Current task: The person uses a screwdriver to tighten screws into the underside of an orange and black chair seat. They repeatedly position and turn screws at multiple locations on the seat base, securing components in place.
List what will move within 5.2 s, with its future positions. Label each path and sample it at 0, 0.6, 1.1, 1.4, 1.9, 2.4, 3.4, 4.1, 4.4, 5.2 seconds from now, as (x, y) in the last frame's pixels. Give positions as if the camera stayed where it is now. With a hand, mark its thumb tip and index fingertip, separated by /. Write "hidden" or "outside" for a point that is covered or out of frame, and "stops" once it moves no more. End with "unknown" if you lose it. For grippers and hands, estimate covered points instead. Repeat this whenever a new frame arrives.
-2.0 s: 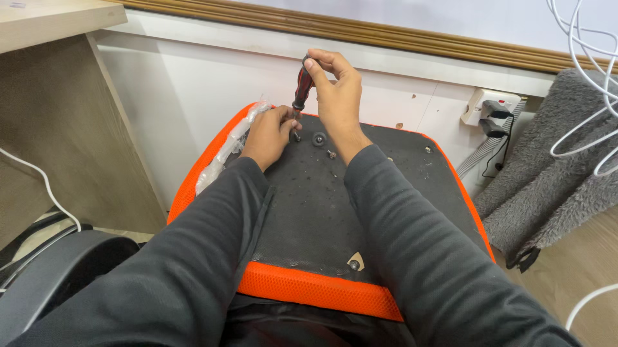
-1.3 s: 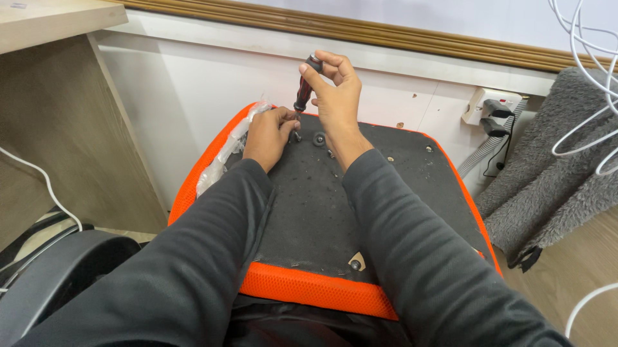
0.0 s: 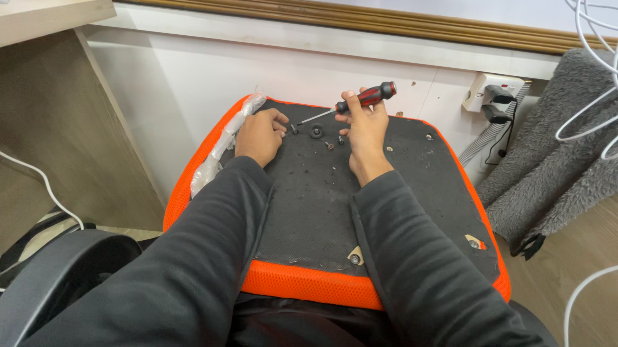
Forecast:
red and black screwdriver: (350, 105) (331, 113) (323, 106) (312, 101) (311, 97) (303, 92) (298, 84) stops
small dark screw: (299, 123) (287, 132) (284, 134) hidden hidden hidden hidden hidden hidden hidden
left hand: (279, 134)/(283, 124) (276, 134)/(282, 122) (276, 135)/(282, 123) (277, 133)/(284, 124) (268, 127)/(280, 120) (281, 129)/(287, 117) (285, 126)/(287, 126) (284, 123)/(287, 123) (281, 126)/(286, 125) (284, 122)/(289, 111)
right hand: (349, 92)/(360, 90) (328, 104)/(344, 97) (314, 99)/(332, 86) (299, 101)/(315, 82) (297, 93)/(315, 75) (285, 90)/(302, 71) (284, 77)/(310, 35) (291, 68)/(309, 43) (290, 71)/(304, 44) (299, 65)/(310, 42)

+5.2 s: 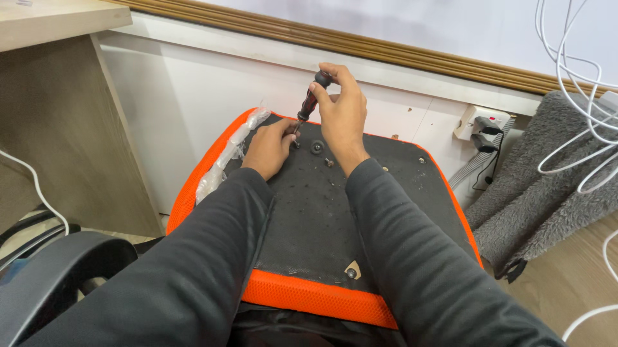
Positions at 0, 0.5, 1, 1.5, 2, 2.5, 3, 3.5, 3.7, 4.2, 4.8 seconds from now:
left hand: (292, 137)/(297, 127) (293, 136)/(296, 131) (292, 134)/(293, 125) (278, 138)/(292, 126) (304, 121)/(300, 107) (312, 122)/(299, 113) (291, 136)/(295, 129) (296, 141)/(294, 135) stops
right hand: (312, 86)/(324, 65) (314, 74)/(317, 69) (309, 79)/(320, 67) (316, 78)/(322, 64) (309, 74)/(314, 68) (310, 73)/(314, 71) (310, 70)/(314, 67) (309, 68)/(320, 70) (312, 68)/(324, 70) (312, 71)/(322, 70) (317, 72)/(324, 70)

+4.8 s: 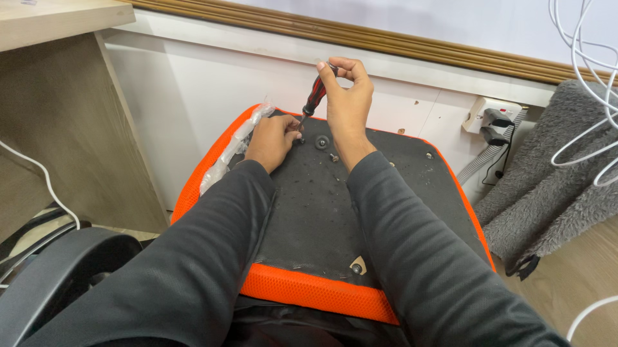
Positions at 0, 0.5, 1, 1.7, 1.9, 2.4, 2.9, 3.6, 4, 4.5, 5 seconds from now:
red and black screwdriver: (313, 100) (311, 100) (308, 99) (309, 98) (311, 101) (335, 117) (339, 135) (344, 137) (344, 135) (336, 132) (331, 125)
left hand: (299, 135)/(299, 129) (300, 138)/(295, 133) (300, 134)/(299, 129) (299, 137)/(299, 130) (299, 138)/(298, 133) (299, 142)/(302, 135) (299, 147)/(297, 139) (289, 146)/(293, 138) (279, 146)/(287, 130) (281, 142)/(288, 133) (282, 141)/(290, 137)
right hand: (321, 65)/(328, 63) (313, 67)/(325, 61) (318, 72)/(321, 56) (315, 70)/(322, 49) (312, 80)/(326, 62) (344, 98)/(370, 87) (357, 118)/(365, 118) (375, 120)/(371, 125) (372, 117)/(368, 123) (354, 112)/(353, 115) (340, 100)/(345, 100)

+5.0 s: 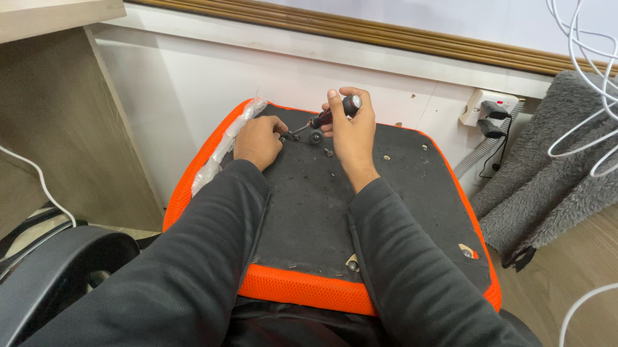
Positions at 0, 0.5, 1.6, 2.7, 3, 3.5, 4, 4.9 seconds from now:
red and black screwdriver: (323, 118) (323, 116) (303, 92) (299, 85) stops
left hand: (275, 135)/(284, 131) (278, 136)/(285, 133) (289, 125)/(294, 123) (288, 123)/(291, 121) (288, 123)/(289, 121) (290, 124)/(287, 121) (291, 124)/(285, 123) (288, 118)/(290, 117)
right hand: (332, 92)/(338, 92) (329, 90)/(337, 88) (297, 74)/(323, 54) (290, 65)/(311, 42) (295, 66)/(310, 42) (284, 58)/(295, 32) (290, 58)/(303, 42) (292, 60)/(301, 39)

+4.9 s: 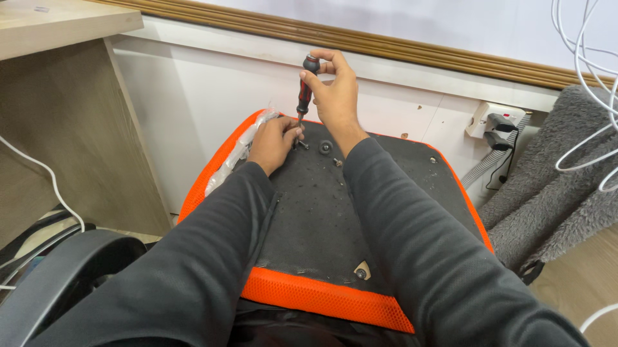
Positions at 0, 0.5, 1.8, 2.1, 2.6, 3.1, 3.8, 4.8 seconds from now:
red and black screwdriver: (304, 97) (305, 97) (312, 99) (312, 99) (315, 101) (312, 100) (312, 101) (389, 136)
left hand: (297, 129)/(299, 128) (301, 130)/(297, 132) (301, 136)/(297, 133) (302, 137)/(295, 134) (300, 139)/(298, 133) (299, 141)/(301, 135) (301, 142)/(301, 136) (305, 148)/(305, 138)
right hand: (302, 74)/(313, 54) (297, 72)/(311, 55) (311, 79)/(327, 59) (314, 80)/(326, 58) (312, 91)/(335, 62) (308, 90)/(330, 59) (311, 93)/(332, 64) (413, 132)/(433, 138)

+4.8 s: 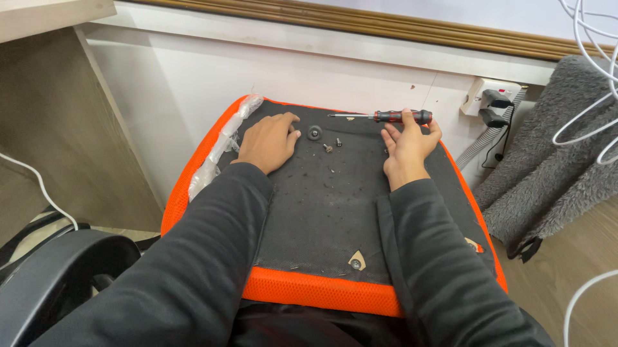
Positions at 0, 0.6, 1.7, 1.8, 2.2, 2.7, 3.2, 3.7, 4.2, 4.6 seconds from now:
red and black screwdriver: (382, 117) (397, 127) (454, 120) (461, 115) (467, 108) (463, 105) (457, 100) (448, 97) (434, 87) (441, 86)
left hand: (295, 134)/(294, 124) (294, 138)/(294, 137) (403, 138)/(404, 130) (404, 139)/(406, 132) (401, 142)/(403, 134) (399, 143)/(398, 134) stops
right hand: (406, 111)/(427, 116) (427, 113)/(419, 121) (469, 112)/(473, 112) (475, 107)/(482, 106) (468, 96)/(484, 99) (458, 94)/(472, 95) (451, 88)/(460, 89) (436, 87)/(449, 87) (421, 88)/(434, 81) (428, 87)/(440, 80)

